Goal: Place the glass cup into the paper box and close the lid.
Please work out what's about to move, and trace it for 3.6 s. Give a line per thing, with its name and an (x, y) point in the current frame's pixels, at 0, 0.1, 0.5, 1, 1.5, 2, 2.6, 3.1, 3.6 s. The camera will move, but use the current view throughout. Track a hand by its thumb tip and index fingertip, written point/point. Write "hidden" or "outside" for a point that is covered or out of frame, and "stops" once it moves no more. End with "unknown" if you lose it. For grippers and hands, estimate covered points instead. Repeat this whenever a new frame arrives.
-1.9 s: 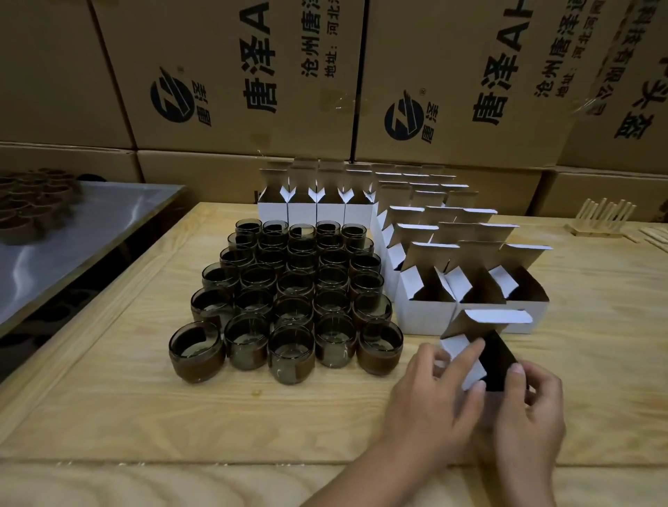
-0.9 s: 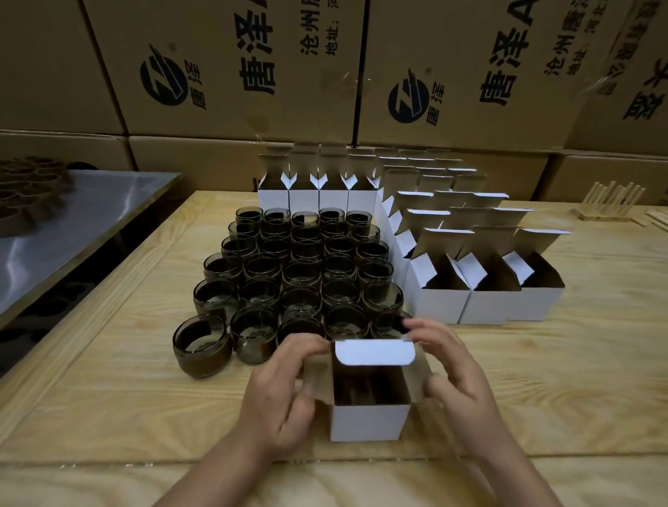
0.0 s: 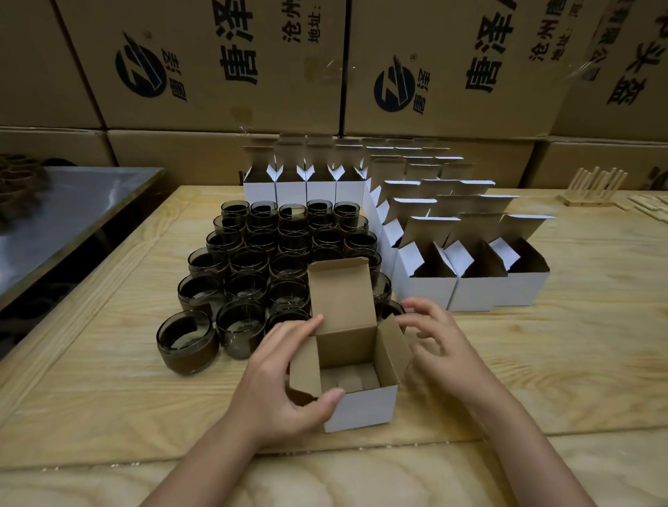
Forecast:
smoked glass cup with brown sleeve: (389, 313) (390, 314) (424, 300) (362, 336) (349, 360) (353, 363) hidden hidden hidden
left hand: (342, 387)/(330, 314) (342, 386)/(329, 316) (350, 384)/(332, 314) (351, 385)/(333, 312) (351, 386)/(330, 310) (348, 390)/(317, 306) (350, 378)/(347, 344) (348, 390)/(307, 347) (342, 371)/(331, 360)
right hand: (399, 338)/(381, 325) (389, 348)/(383, 334) (426, 305)/(439, 308) (354, 344)/(381, 343) (324, 376)/(362, 371) (413, 298)/(407, 287) (376, 340)/(373, 303) (377, 364)/(374, 351) (384, 356)/(373, 364)

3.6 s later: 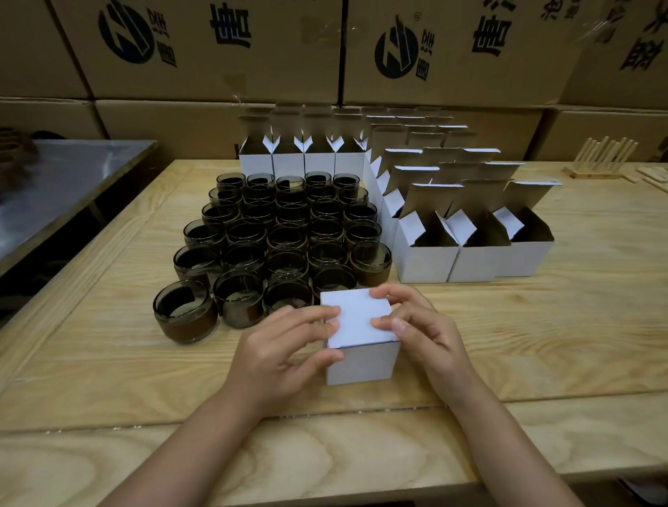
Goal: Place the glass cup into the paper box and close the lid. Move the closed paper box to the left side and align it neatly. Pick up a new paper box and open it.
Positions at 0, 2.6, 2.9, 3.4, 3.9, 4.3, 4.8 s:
white paper box: (360, 338) hidden (138, 180) stops
white paper box: (426, 249) (426, 249) (426, 249) (421, 248) (425, 262) (404, 311) (398, 324)

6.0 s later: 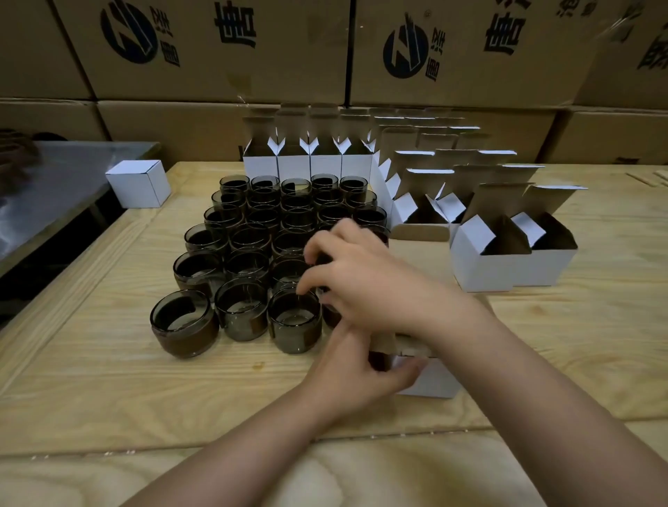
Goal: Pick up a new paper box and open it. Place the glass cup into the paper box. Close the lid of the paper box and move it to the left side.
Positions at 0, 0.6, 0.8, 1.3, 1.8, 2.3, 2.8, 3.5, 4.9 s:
white paper box: (430, 368) (438, 324) (440, 323) (426, 353) (429, 360) (426, 358) (425, 356) (427, 351) (421, 353)
smoked glass cup with brown sleeve: (294, 320) (280, 339) (279, 341) (353, 274) (429, 327) (421, 334) (421, 334) hidden hidden
left hand: (422, 355)/(407, 317) (417, 376)/(406, 322) (418, 383)/(404, 333) (418, 368)/(405, 288) (420, 369)/(396, 291) (419, 369)/(397, 290) (418, 368)/(376, 281) (419, 366)/(400, 309) (430, 373)/(413, 343)
right hand: (317, 288)/(287, 279) (259, 352)/(261, 336) (271, 350)/(252, 330) (352, 264)/(327, 223) (402, 339)/(403, 295) (424, 265)/(421, 251) (428, 303)/(423, 273) (485, 331)/(435, 285) (464, 323)/(425, 317)

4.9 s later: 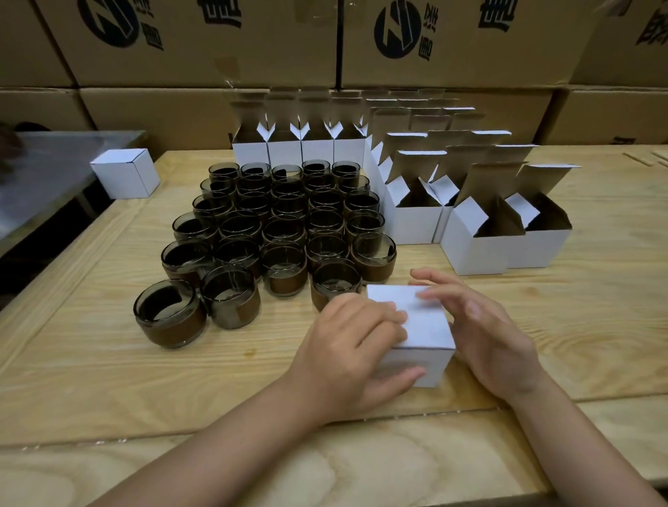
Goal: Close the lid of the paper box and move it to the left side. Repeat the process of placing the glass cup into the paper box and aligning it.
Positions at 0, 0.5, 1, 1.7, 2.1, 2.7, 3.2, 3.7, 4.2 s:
white paper box: (411, 335) (177, 376) (56, 295) (108, 183) (114, 183) stops
white paper box: (482, 236) (482, 236) (482, 236) (482, 236) (482, 236) (481, 236) (465, 264) (439, 309) (440, 314)
left hand: (421, 354)/(403, 325) (188, 391)/(199, 349) (11, 324)/(18, 288) (86, 214)/(96, 178) (117, 153)/(115, 140) (377, 337)/(381, 335) (375, 330)/(384, 318) (428, 330)/(432, 257) (395, 289)/(400, 286)
right hand: (455, 304)/(416, 300) (452, 306)/(410, 293) (431, 315)/(401, 302) (413, 304)/(395, 297) (411, 314)/(389, 297) (469, 251)/(483, 220) (457, 271)/(470, 235) (441, 294)/(437, 277) (495, 299)/(464, 271)

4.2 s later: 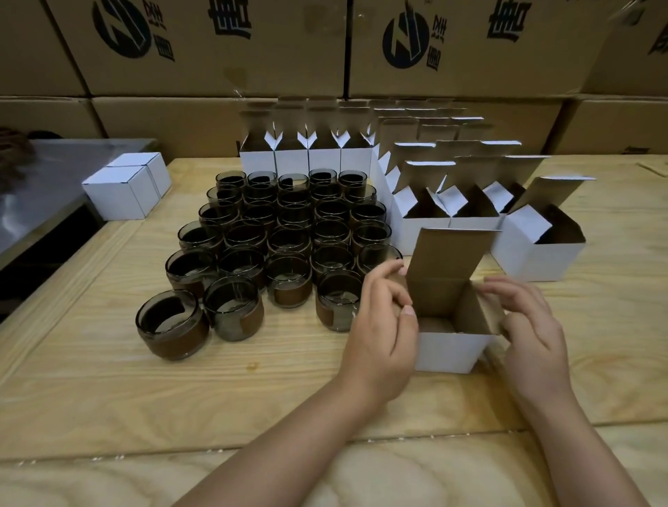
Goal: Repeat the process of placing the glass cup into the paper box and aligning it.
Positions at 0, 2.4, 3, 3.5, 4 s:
white paper box: (449, 329) (458, 327) (441, 325) (440, 325) (437, 320)
smoked glass cup with brown sleeve: (340, 300) (364, 261) (440, 294) (436, 301) (436, 301)
left hand: (402, 304)/(408, 301) (462, 342)/(422, 264) (447, 334)/(411, 253) (449, 332)/(413, 253) (441, 332)/(396, 261)
right hand: (506, 316)/(474, 287) (347, 263)/(338, 188) (424, 308)/(414, 244) (425, 284)/(408, 253) (460, 278)/(462, 246)

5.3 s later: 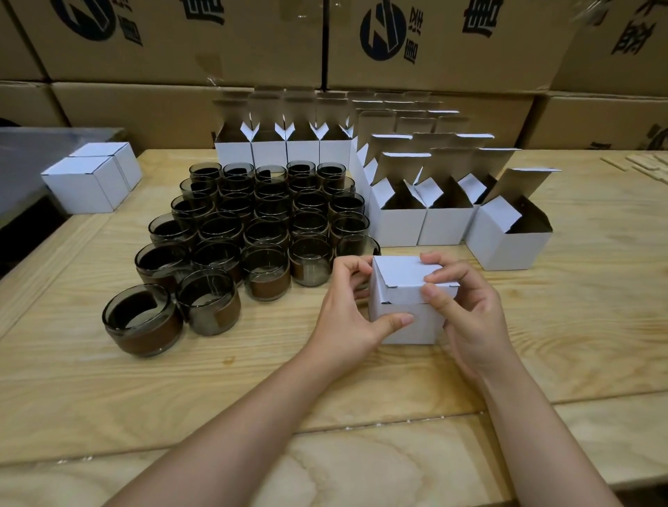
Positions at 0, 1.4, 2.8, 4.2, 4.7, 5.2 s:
white paper box: (411, 299) (334, 335) (63, 200) (58, 195) stops
white paper box: (509, 233) (509, 233) (509, 233) (507, 237) (430, 291) (372, 319)
left hand: (412, 319)/(372, 272) (365, 353)/(329, 335) (67, 236)/(53, 193) (339, 308)/(345, 311) (366, 312)/(362, 271) (362, 315)/(353, 261)
right hand: (421, 288)/(428, 285) (429, 285)/(394, 281) (397, 295)/(377, 283) (498, 244)/(511, 239) (404, 298)/(409, 305) (407, 296)/(396, 275)

